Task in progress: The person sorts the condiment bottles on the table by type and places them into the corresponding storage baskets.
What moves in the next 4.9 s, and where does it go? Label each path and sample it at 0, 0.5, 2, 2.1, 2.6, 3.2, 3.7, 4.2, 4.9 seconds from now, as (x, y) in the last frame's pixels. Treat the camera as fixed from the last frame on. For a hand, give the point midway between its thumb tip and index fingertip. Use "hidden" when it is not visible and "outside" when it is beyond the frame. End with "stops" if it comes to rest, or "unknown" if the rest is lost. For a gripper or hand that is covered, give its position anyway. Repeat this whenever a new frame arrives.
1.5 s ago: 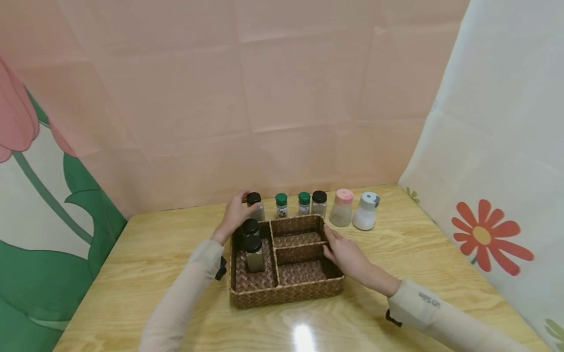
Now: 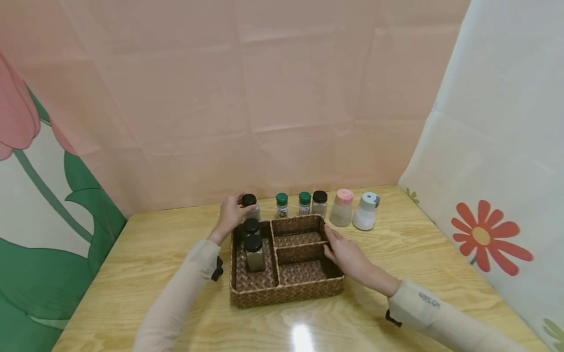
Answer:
black-capped jar of pale seasoning: (251, 208) (249, 205) (241, 196) (241, 196) (238, 196) (240, 203) (241, 209) (246, 218) (249, 230)
left hand: (269, 201) (266, 198) (255, 182) (255, 181) (249, 178) (251, 185) (252, 191) (258, 199) (261, 213)

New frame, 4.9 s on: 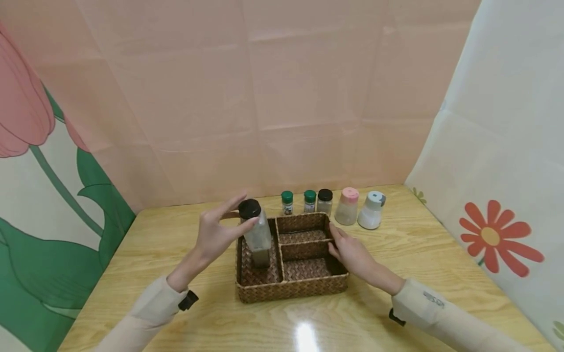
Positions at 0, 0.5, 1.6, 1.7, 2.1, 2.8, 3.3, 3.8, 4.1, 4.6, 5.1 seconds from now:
black-capped jar of pale seasoning: (255, 226) (259, 239) (262, 255) (263, 256) (265, 261) (263, 265) stops
left hand: (266, 209) (271, 222) (279, 241) (279, 242) (281, 250) (280, 261) (279, 262) (278, 257) (278, 257) (278, 257) (273, 250)

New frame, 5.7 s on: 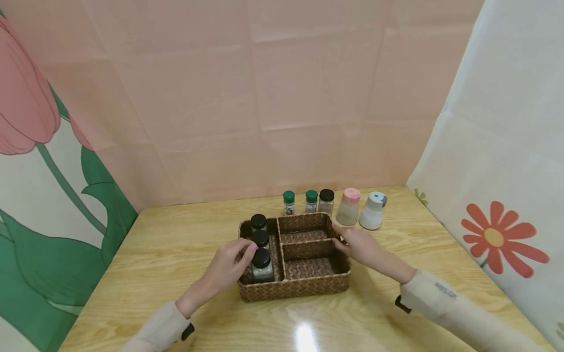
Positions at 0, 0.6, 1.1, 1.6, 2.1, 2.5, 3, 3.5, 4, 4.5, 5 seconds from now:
left hand: (271, 248) (263, 243) (259, 242) (254, 237) stops
right hand: (346, 233) (350, 233) (351, 227) (353, 214) (341, 198) stops

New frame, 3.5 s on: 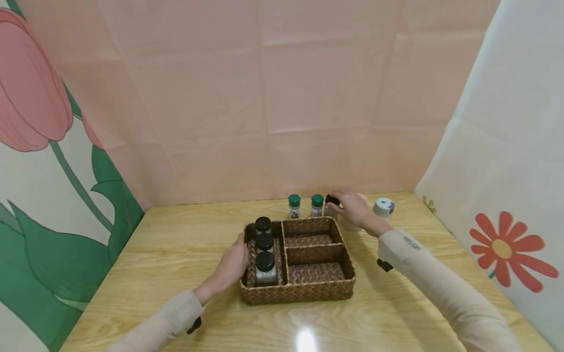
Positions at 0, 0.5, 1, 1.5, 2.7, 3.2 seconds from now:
right hand: (342, 199) (344, 201) (344, 200) (345, 199) (350, 187) (347, 187)

